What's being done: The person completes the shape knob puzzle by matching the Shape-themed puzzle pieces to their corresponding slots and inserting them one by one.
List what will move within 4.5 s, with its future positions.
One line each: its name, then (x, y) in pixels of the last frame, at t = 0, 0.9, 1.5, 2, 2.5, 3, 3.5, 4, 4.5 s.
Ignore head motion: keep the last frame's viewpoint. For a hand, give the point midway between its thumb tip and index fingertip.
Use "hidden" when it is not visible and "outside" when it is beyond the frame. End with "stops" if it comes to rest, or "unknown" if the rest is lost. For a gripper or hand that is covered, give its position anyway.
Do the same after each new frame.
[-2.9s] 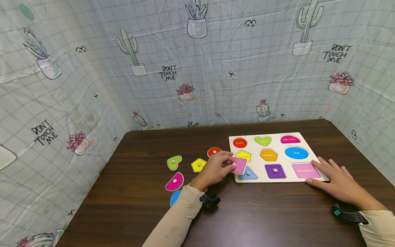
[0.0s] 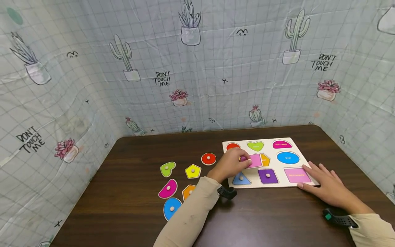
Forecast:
pink rectangle puzzle piece: (251, 161) (272, 160) (278, 162) (282, 166) (289, 171) (293, 172) (295, 174) stops
left hand: (251, 161) (271, 159) (277, 162) (280, 165) (287, 168) (291, 170) (294, 172) stops

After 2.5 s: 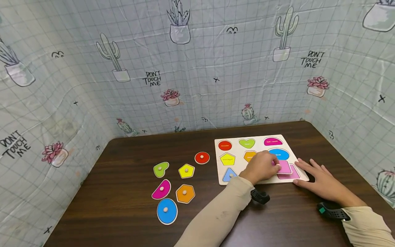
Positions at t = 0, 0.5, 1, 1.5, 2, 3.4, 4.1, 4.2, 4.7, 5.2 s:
pink rectangle puzzle piece: (281, 167) (285, 169) (287, 171) (288, 171) (289, 171) (285, 171) stops
left hand: (279, 165) (283, 167) (285, 168) (286, 169) (287, 169) (233, 159) (203, 160) (196, 161) (185, 163) (186, 166)

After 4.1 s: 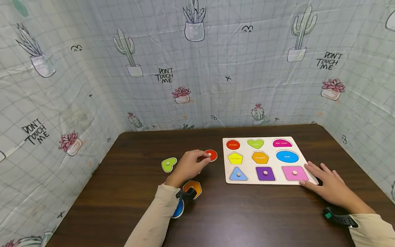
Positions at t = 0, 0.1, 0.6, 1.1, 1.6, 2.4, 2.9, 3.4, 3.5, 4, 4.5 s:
yellow pentagon puzzle piece: (195, 168) (195, 168) (195, 168) (194, 167) (194, 167) (194, 167) (194, 165) (194, 163) (195, 162) (197, 161) (203, 156)
left hand: (212, 158) (205, 159) (194, 161) (195, 163) (196, 165) (196, 165) (196, 162) (196, 160) (196, 160) (199, 159) (205, 155)

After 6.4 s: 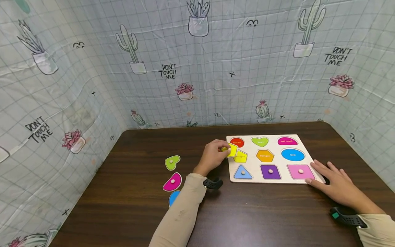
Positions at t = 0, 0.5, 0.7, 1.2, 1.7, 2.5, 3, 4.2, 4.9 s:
yellow pentagon puzzle piece: (230, 150) (235, 151) (236, 153) (238, 155) stops
left hand: (231, 149) (236, 150) (237, 151) (239, 153) (240, 153) (241, 154) (241, 154) (236, 151) (212, 163)

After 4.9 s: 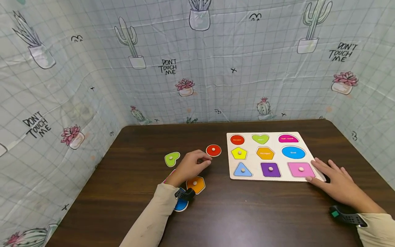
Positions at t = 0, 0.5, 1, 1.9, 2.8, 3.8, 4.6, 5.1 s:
orange hexagon puzzle piece: (196, 185) (196, 185) (196, 186) (196, 185) (197, 167) (206, 156) (217, 154) (230, 154)
left hand: (212, 161) (197, 171) (198, 181) (198, 182) (198, 165) (207, 154) (217, 152) (229, 152)

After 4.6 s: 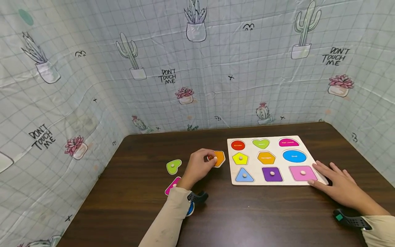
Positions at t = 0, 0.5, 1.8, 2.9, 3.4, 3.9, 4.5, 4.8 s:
orange hexagon puzzle piece: (217, 159) (230, 158) (252, 156) (262, 155) (265, 155) stops
left hand: (218, 157) (230, 157) (252, 155) (261, 154) (264, 154) stops

